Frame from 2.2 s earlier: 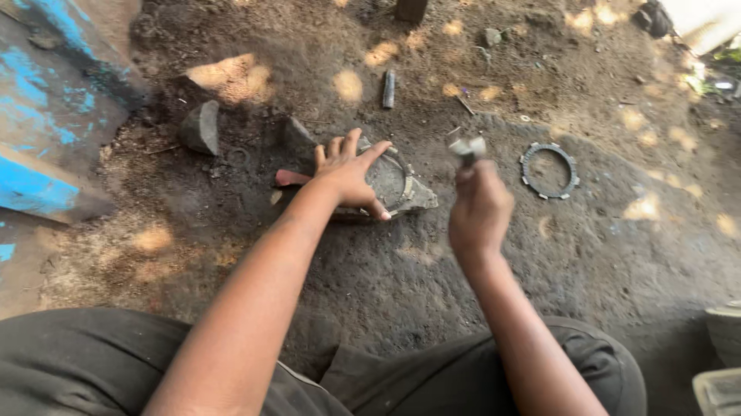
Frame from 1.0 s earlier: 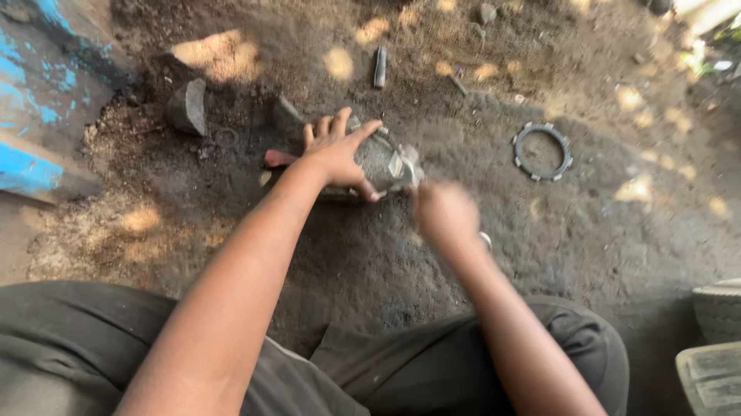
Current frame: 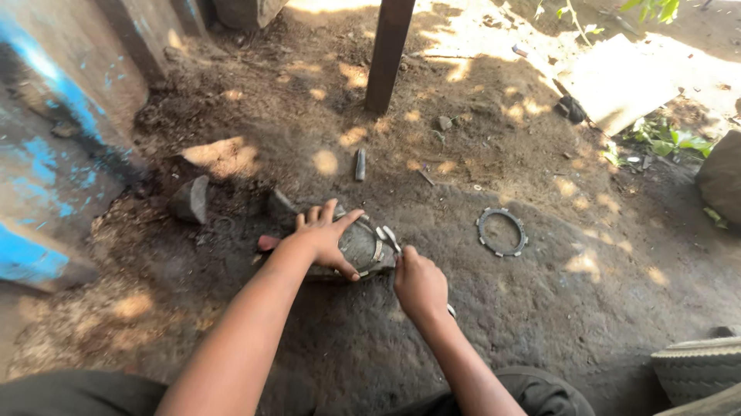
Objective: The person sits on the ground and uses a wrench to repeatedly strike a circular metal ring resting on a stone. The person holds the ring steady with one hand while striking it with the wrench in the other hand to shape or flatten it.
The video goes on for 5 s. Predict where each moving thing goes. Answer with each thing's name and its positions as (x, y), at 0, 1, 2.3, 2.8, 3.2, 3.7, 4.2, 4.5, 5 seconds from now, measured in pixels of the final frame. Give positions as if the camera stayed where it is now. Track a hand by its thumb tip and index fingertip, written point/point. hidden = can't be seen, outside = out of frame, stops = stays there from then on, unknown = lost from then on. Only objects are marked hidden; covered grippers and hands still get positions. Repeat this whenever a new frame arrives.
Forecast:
silver open-ended wrench: (406, 262) (406, 274) (406, 263) (422, 233) (427, 231) (402, 264) (402, 260) (411, 264) (428, 232)
left hand: (353, 283)/(361, 209) (355, 279)/(367, 209) (367, 279)/(350, 204) (366, 279)/(350, 203) (365, 278)/(351, 203) (363, 275)/(349, 200) (361, 276)/(347, 201) (364, 278)/(349, 202) (366, 288)/(351, 211)
right hand: (398, 256)/(407, 261) (398, 258)/(407, 269) (404, 242)/(406, 253) (412, 232)/(412, 250) (410, 251)/(411, 250) (396, 249)/(400, 261) (395, 253)/(402, 265) (403, 262)/(409, 270) (411, 241)/(413, 253)

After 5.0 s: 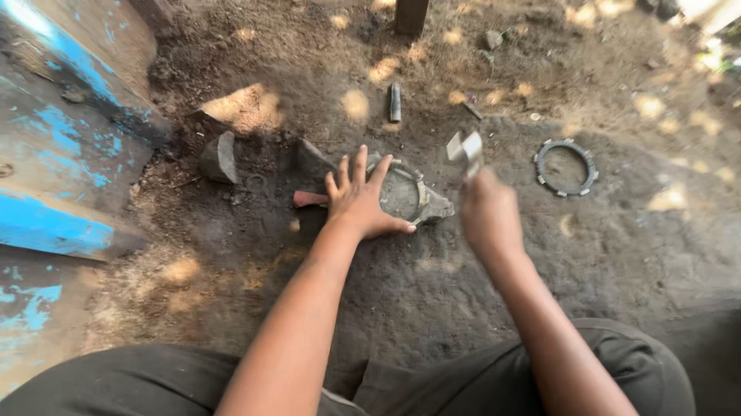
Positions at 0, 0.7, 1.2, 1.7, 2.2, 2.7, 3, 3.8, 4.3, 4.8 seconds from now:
silver open-ended wrench: (475, 174) (441, 224) (474, 198) (486, 179) (469, 198) (443, 213) (475, 214) (456, 180) (465, 163) (443, 218)
toothed metal ring: (394, 194) (388, 193) (386, 191) (393, 180) (428, 201) (395, 199) (380, 187) (374, 187) (382, 186) (383, 190)
left hand: (409, 237)/(387, 157) (403, 230)/(383, 152) (398, 230)/(377, 156) (403, 217)/(376, 138) (421, 179)/(447, 203) (376, 180)/(372, 174) (366, 166)/(358, 151) (392, 216)/(362, 144) (406, 223)/(375, 145) (403, 226)/(375, 147)
right hand: (456, 186)/(458, 198) (447, 193)/(448, 206) (463, 195)/(474, 201) (477, 178)/(489, 179) (461, 179)/(451, 174) (426, 207)/(426, 219) (465, 191)/(455, 202) (450, 174)/(444, 194) (457, 170)/(448, 185) (441, 193)/(440, 205)

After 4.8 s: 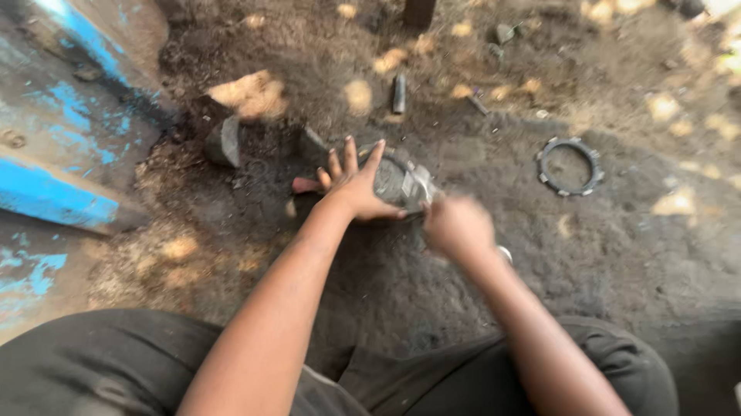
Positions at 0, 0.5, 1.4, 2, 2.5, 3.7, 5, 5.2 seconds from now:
silver open-ended wrench: (443, 213) (460, 160) (454, 202) (446, 223) (500, 189) (467, 191) (456, 209) (497, 176)
right hand: (443, 186)/(442, 200) (445, 176)/(451, 185) (433, 183)/(443, 202) (423, 193)/(436, 219) (495, 183)/(480, 189) (461, 203)/(456, 209) (452, 209)/(451, 221) (495, 175)/(490, 193)

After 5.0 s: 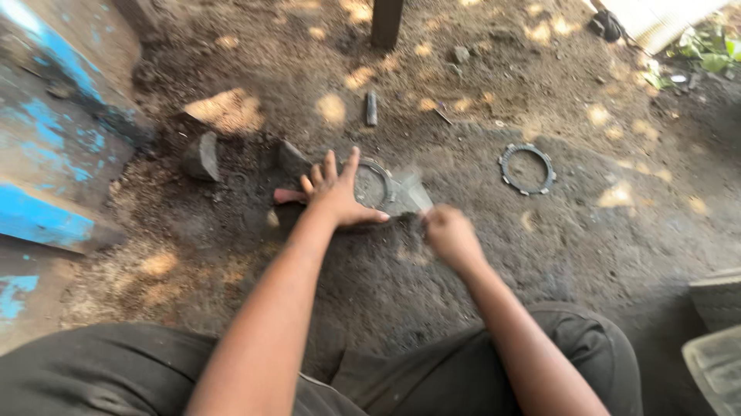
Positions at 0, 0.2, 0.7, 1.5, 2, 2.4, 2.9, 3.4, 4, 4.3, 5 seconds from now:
silver open-ended wrench: (430, 215) (465, 182) (467, 173) (439, 195) (417, 224) (418, 220) (433, 215) (458, 209) (427, 217) (450, 191) (421, 221)
left hand: (384, 222)/(353, 145) (386, 222)/(358, 149) (386, 220)/(358, 150) (387, 221)/(357, 149) (387, 225)/(357, 153) (391, 224)/(360, 151) (397, 226)/(367, 155) (406, 229)/(374, 158) (392, 227)/(359, 154) (392, 227)/(361, 153) (293, 207)/(292, 189)
right hand: (426, 215)/(425, 227) (462, 181)/(460, 197) (451, 191)/(446, 204) (429, 205)/(437, 213) (412, 222)/(425, 230) (410, 220)/(424, 227) (427, 222)/(440, 231) (450, 213)/(463, 223) (420, 220)/(433, 227) (443, 197)/(444, 215) (413, 223)/(420, 227)

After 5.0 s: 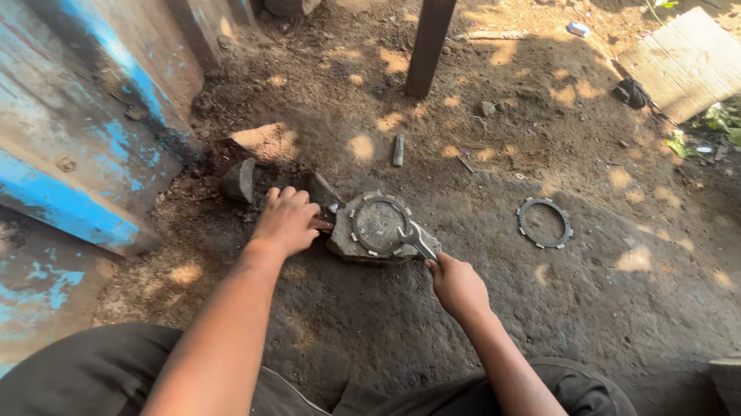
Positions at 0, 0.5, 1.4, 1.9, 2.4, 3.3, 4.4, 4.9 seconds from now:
silver open-ended wrench: (435, 260) (429, 257) (452, 248) (462, 247) (443, 240) (431, 241) (420, 255) (460, 211)
toothed metal ring: (380, 224) (380, 224) (380, 224) (369, 232) (370, 235) (354, 222) (365, 224) (366, 224)
small reddish block: (318, 223) (307, 286) (365, 355) stops
left hand: (313, 232)/(315, 215) (313, 280)/(303, 275) (430, 293)/(408, 284) (352, 278)/(348, 189) (352, 279)/(350, 189) (336, 262)/(339, 175) (372, 258)/(372, 189) (373, 260)/(372, 189)
right hand: (428, 262)/(434, 267) (421, 257)/(428, 266) (442, 246)/(452, 256) (456, 245)/(461, 260) (441, 235)/(433, 250) (427, 236)/(420, 252) (418, 254)/(428, 266) (446, 233)/(442, 245)

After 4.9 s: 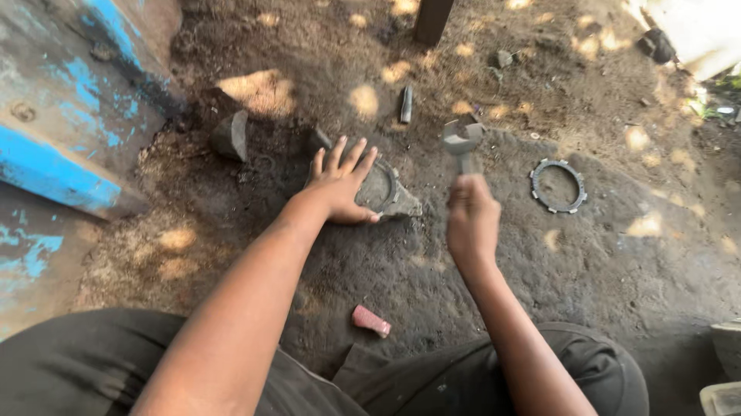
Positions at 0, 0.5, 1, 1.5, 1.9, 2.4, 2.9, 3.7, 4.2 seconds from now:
silver open-ended wrench: (468, 173) (415, 225) (465, 181) (417, 228) (418, 225) (464, 180) (481, 162) (441, 186) (436, 195)
right hand: (452, 196)/(447, 209) (420, 217)/(428, 233) (452, 198)/(444, 200) (421, 219)/(431, 229) (424, 219)/(434, 238) (460, 183)/(461, 203) (470, 173)/(463, 175) (437, 196)/(443, 214) (441, 198)/(441, 208)

